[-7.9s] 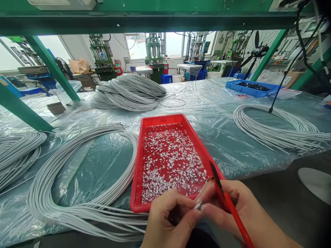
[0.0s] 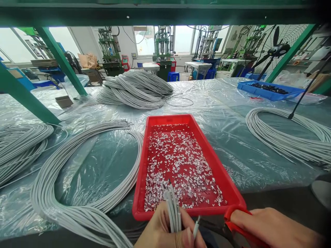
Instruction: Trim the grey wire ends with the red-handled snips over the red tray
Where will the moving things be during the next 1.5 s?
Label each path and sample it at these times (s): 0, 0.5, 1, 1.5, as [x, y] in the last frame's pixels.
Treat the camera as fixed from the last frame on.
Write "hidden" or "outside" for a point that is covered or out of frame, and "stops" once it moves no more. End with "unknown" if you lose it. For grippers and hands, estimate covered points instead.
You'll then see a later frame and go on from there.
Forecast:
red-handled snips: hidden [212, 195] [225, 196] [222, 195]

